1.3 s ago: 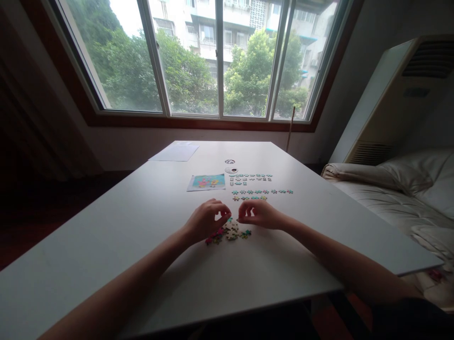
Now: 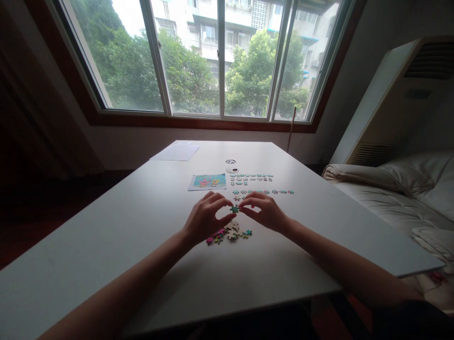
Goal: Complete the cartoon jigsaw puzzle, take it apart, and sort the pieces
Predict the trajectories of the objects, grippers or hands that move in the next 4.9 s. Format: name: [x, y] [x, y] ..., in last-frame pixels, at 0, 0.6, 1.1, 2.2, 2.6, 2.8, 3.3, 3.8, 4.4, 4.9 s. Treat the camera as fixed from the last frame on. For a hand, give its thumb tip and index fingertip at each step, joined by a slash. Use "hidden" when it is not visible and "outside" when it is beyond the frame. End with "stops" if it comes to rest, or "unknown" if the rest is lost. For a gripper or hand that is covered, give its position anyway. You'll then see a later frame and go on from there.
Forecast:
green jigsaw edge piece: [235, 209] [252, 187] stops
teal and green jigsaw piece: [247, 233] [247, 233] [247, 233] [247, 233] [247, 233] [246, 233] [242, 226] [238, 215] [238, 209] [251, 190]
left hand: [235, 214]/[233, 208] [229, 212]/[228, 211] [230, 212]/[228, 212] [221, 211]/[220, 213] [222, 212]/[222, 214] [224, 212]/[225, 215] [236, 220]/[235, 222] [234, 216]/[234, 220] [234, 210]/[233, 216] [233, 208]/[231, 214]
right hand: [243, 211]/[240, 209] [261, 191]/[257, 189] [261, 190]/[258, 189] [253, 184]/[253, 184] [248, 218]/[245, 215] [254, 240]/[246, 234] [248, 229]/[247, 225] [243, 216]/[244, 212] [247, 210]/[245, 210] [261, 192]/[260, 192]

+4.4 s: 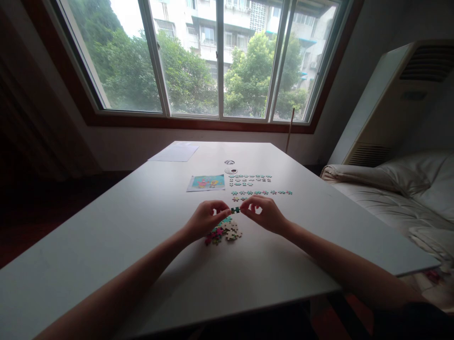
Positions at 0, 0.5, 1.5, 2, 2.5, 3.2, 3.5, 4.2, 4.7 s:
teal and green jigsaw piece: [236, 210] [248, 190] [252, 186] [273, 195] [272, 200] stops
teal jigsaw piece: hidden hidden hidden hidden hidden [230, 223] [239, 218] [238, 213] [239, 210]
left hand: [231, 211]/[230, 216] [230, 209]/[228, 215] [228, 210]/[227, 215] [227, 210]/[226, 216] [226, 211]/[225, 215] [235, 227]/[238, 223] [236, 218]/[235, 218] [235, 216]/[236, 212] [233, 213]/[232, 212]
right hand: [244, 210]/[242, 211] [258, 192]/[257, 192] [262, 188]/[260, 188] [278, 195]/[278, 196] [277, 201]/[277, 201] [250, 217]/[248, 218] [245, 221]/[242, 222] [244, 216]/[243, 217] [246, 212]/[245, 212]

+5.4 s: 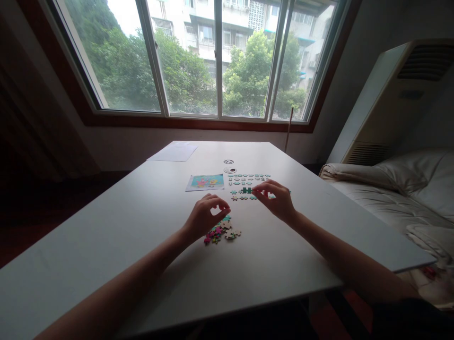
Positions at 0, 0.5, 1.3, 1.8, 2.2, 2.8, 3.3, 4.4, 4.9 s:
teal jigsaw piece: [247, 190] [248, 189] [282, 198] stops
dark green jigsaw edge piece: hidden hidden hidden hidden hidden [229, 218] [230, 219] [234, 213] [237, 208]
right hand: [256, 194]/[254, 193] [257, 193]/[255, 192] [286, 198]/[287, 198] [287, 197]/[288, 196] [262, 204]/[262, 205] [239, 222]/[235, 218] [238, 221]/[236, 222] [242, 211]/[238, 210] [245, 209]/[243, 209]

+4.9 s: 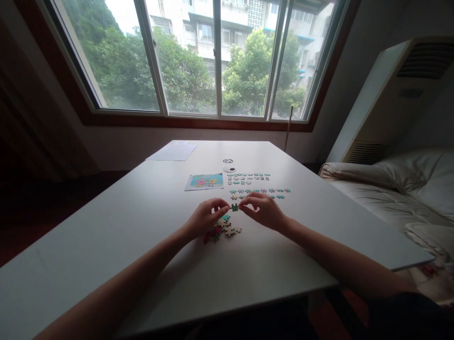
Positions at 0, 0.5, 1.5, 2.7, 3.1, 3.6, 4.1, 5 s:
dark green jigsaw edge piece: [235, 207] [251, 185] [255, 182] stops
turquoise jigsaw piece: hidden hidden [223, 216] [226, 217] [227, 217] [231, 214] [233, 214] [251, 189]
left hand: [228, 208]/[229, 211] [225, 211]/[226, 214] [211, 211]/[225, 215] [226, 218]/[228, 218] [225, 220]/[228, 218] [233, 215]/[232, 211] [231, 214]/[232, 208] [223, 211]/[224, 214]
right hand: [243, 208]/[241, 208] [259, 189]/[257, 187] [258, 182]/[259, 182] [248, 207]/[247, 208] [241, 217]/[238, 219] [238, 217]/[235, 213] [241, 216]/[240, 215] [261, 193]/[258, 192]

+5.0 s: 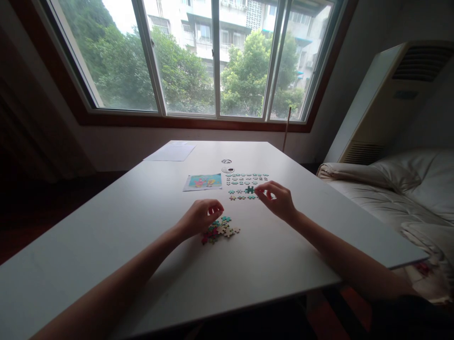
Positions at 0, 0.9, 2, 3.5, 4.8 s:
turquoise jigsaw piece: [250, 190] [287, 197] stops
teal jigsaw piece: hidden [224, 218] [226, 215] [233, 212] [232, 205]
left hand: [222, 212]/[223, 214] [220, 218]/[226, 216] [222, 217]/[223, 217] [230, 214]/[230, 210] [198, 235]/[199, 233]
right hand: [259, 193]/[257, 193] [290, 197]/[291, 197] [243, 216]/[241, 216] [242, 213]/[239, 212] [237, 205]/[237, 204]

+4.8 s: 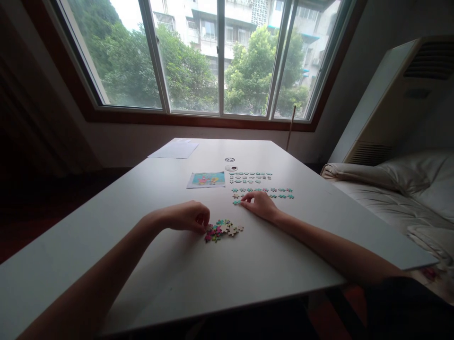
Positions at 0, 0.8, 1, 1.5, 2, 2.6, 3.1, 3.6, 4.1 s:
teal jigsaw edge piece: [209, 228] [234, 211] [237, 209] [240, 215] [240, 207] [239, 204] [253, 191] [254, 187] [265, 179]
pink jigsaw piece: [207, 239] [207, 239] [207, 239] [207, 239] [207, 239] [207, 239] [211, 242] [206, 238] [198, 212]
left hand: [204, 231]/[205, 230] [230, 210]/[228, 213] [232, 210]/[230, 213] [235, 213]/[235, 215] [236, 214]/[236, 207] [235, 210]/[235, 205] [212, 234]/[200, 227] [204, 242]/[195, 234] [198, 213]/[195, 214]
right hand: [242, 203]/[242, 202] [237, 216]/[235, 212] [240, 215]/[238, 214] [242, 216]/[241, 221] [244, 210]/[243, 212] [244, 212]/[242, 204] [258, 197]/[256, 191] [260, 193]/[258, 188] [266, 181]/[267, 180]

